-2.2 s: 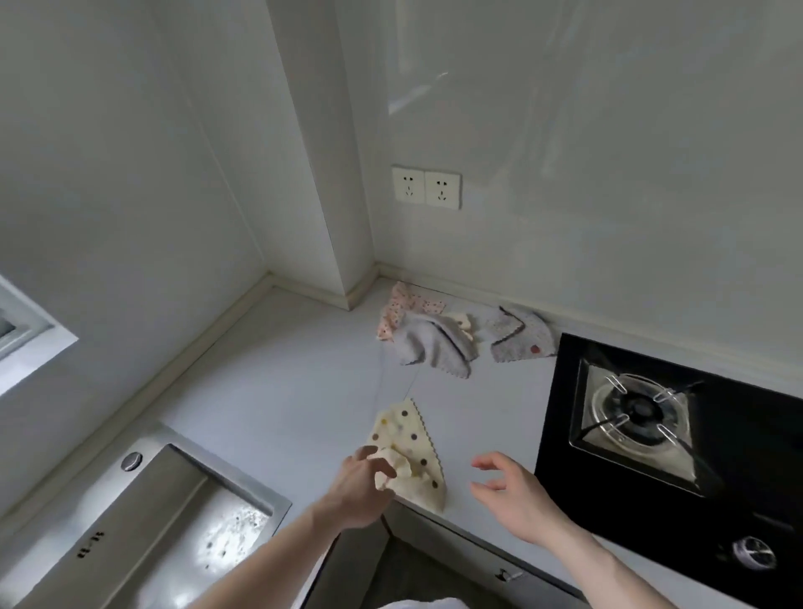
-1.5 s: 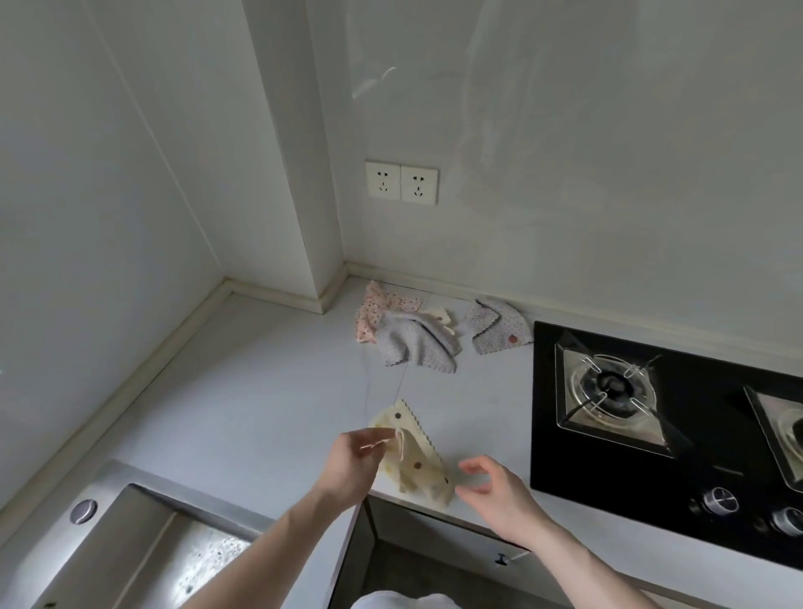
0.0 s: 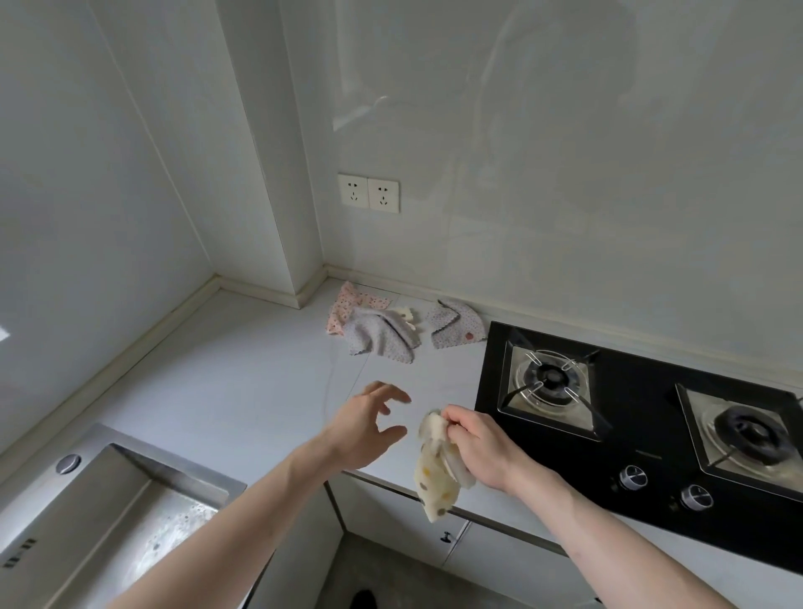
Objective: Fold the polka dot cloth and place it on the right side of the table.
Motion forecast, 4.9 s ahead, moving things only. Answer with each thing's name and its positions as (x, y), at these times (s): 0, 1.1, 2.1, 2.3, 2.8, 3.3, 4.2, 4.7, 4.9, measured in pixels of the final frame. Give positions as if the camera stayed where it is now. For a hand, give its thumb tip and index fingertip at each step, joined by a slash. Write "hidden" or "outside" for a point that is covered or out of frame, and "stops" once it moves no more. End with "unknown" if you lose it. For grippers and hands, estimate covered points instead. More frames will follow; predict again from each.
cream polka dot cloth: (437, 467) (379, 412) (405, 432) (402, 431) (406, 436) (408, 433) (373, 427) (381, 432) (382, 433)
left hand: (404, 425)/(412, 400) (353, 378)/(350, 386) (359, 413)/(369, 415) (357, 442)/(365, 434) (373, 454)/(396, 426) (370, 454)/(402, 429) (344, 439)/(359, 416) (371, 411)/(373, 398) (375, 409)/(380, 405)
right hand: (453, 427)/(451, 442) (415, 406)/(416, 406) (446, 437)/(441, 437) (438, 455)/(436, 456) (438, 441)/(454, 425) (436, 427)/(440, 426) (379, 418)/(380, 407) (399, 419)/(415, 406) (401, 419)/(414, 405)

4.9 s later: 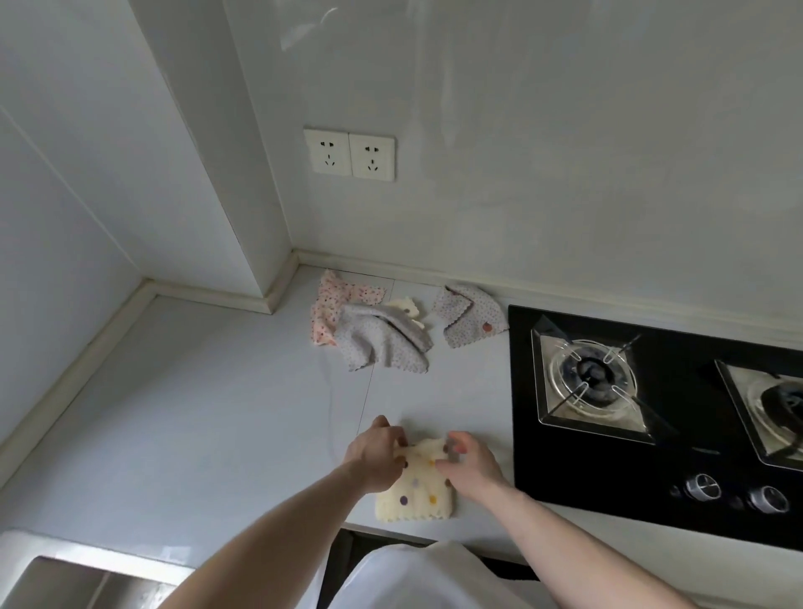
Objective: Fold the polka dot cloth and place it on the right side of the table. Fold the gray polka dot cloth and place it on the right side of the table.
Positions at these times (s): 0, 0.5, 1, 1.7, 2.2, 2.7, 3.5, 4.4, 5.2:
cream polka dot cloth: (417, 482) (424, 487) (419, 496) (439, 512) (608, 535) outside outside outside outside
left hand: (403, 454)/(406, 445) (402, 469)/(411, 459) (391, 493)/(399, 491) (421, 512)/(419, 509) (613, 519)/(594, 512) outside outside outside outside
right hand: (438, 462)/(447, 436) (447, 466)/(447, 458) (444, 521)/(431, 502) (462, 524)/(476, 477) (633, 552)/(638, 539) outside outside outside outside

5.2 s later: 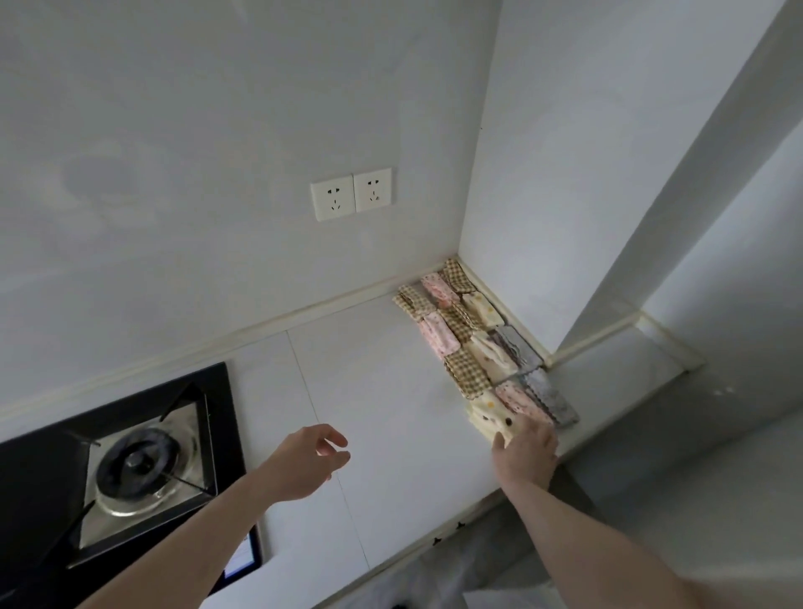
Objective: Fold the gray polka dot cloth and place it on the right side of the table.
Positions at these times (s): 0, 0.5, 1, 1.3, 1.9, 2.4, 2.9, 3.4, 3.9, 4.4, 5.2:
left hand: (347, 451)/(346, 446) (358, 455)/(357, 451) (191, 534)/(193, 519) outside outside unknown
right hand: (497, 437)/(520, 421) (476, 444)/(494, 413) (318, 459)/(324, 428) (88, 587)/(96, 539) outside outside outside outside outside unknown

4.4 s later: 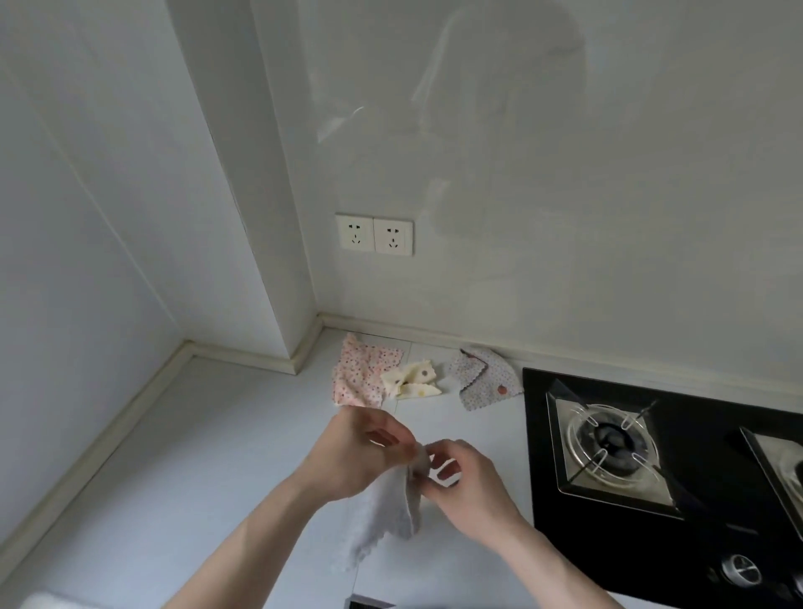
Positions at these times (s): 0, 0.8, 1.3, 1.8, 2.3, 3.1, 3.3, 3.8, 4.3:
gray polka dot cloth: (389, 502) (432, 476) (396, 524) (398, 520) (436, 525) (440, 522) (440, 525) (438, 527) (447, 538)
left hand: (416, 452)/(412, 454) (412, 435)/(403, 455) (441, 472)/(430, 489) (441, 477)/(420, 487) (393, 476)/(388, 484) (387, 525)/(398, 524) (383, 554)/(396, 527) (406, 573)/(431, 527) (414, 577)/(440, 540)
right hand: (415, 480)/(420, 462) (475, 446)/(470, 462) (476, 504)/(465, 464) (467, 487)/(451, 488) (490, 488)/(485, 492) (489, 548)/(484, 545) (487, 575)/(480, 564) (476, 544)/(495, 524) (486, 537)/(504, 531)

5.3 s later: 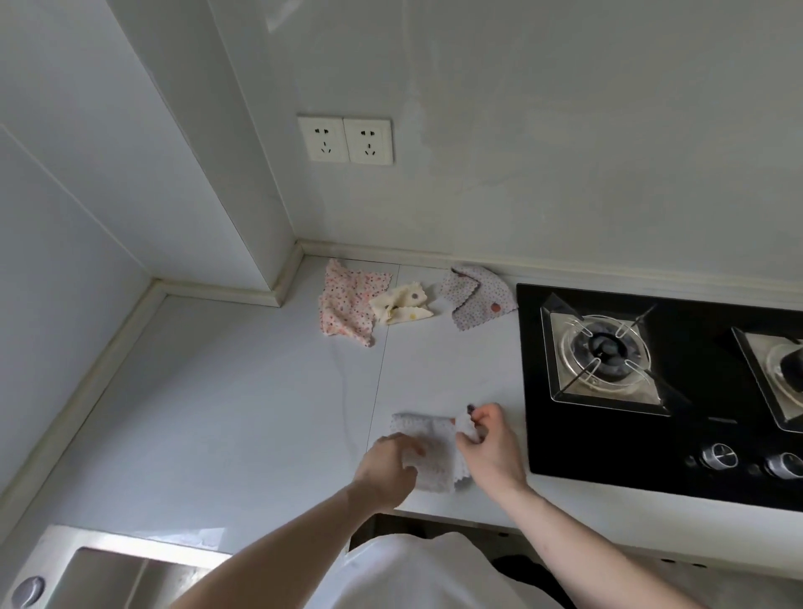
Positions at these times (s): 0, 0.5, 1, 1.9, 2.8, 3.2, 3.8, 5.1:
gray polka dot cloth: (433, 451) (403, 452) (423, 460) (426, 485) (580, 491) outside outside outside
left hand: (402, 465)/(424, 452) (380, 442)/(383, 426) (408, 430)/(416, 427) (409, 482)/(418, 474) (576, 495)/(575, 482) outside outside outside
right hand: (459, 435)/(471, 422) (407, 459)/(418, 431) (450, 445)/(460, 422) (445, 487)/(443, 485) (599, 512)/(593, 475) outside outside outside

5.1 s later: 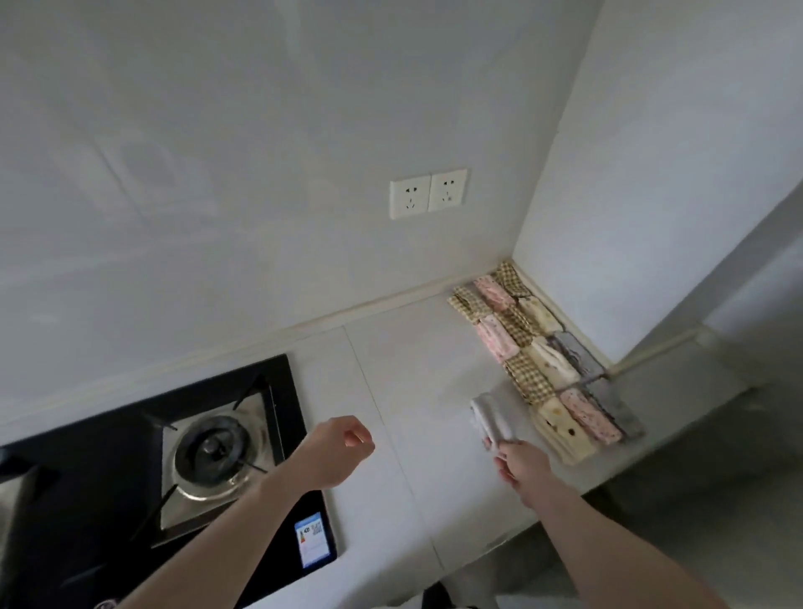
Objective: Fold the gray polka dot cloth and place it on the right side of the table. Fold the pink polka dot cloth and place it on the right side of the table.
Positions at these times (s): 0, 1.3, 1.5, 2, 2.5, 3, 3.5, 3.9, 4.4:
gray polka dot cloth: (492, 421) (448, 311) (448, 313) (448, 313) hidden hidden hidden hidden hidden
left hand: (370, 444)/(370, 445) (349, 500)/(330, 465) (345, 489)/(327, 459) outside outside outside outside outside outside
right hand: (495, 455)/(492, 457) (460, 335)/(458, 330) (448, 367)/(459, 355) (254, 540)/(251, 502) outside outside outside outside outside

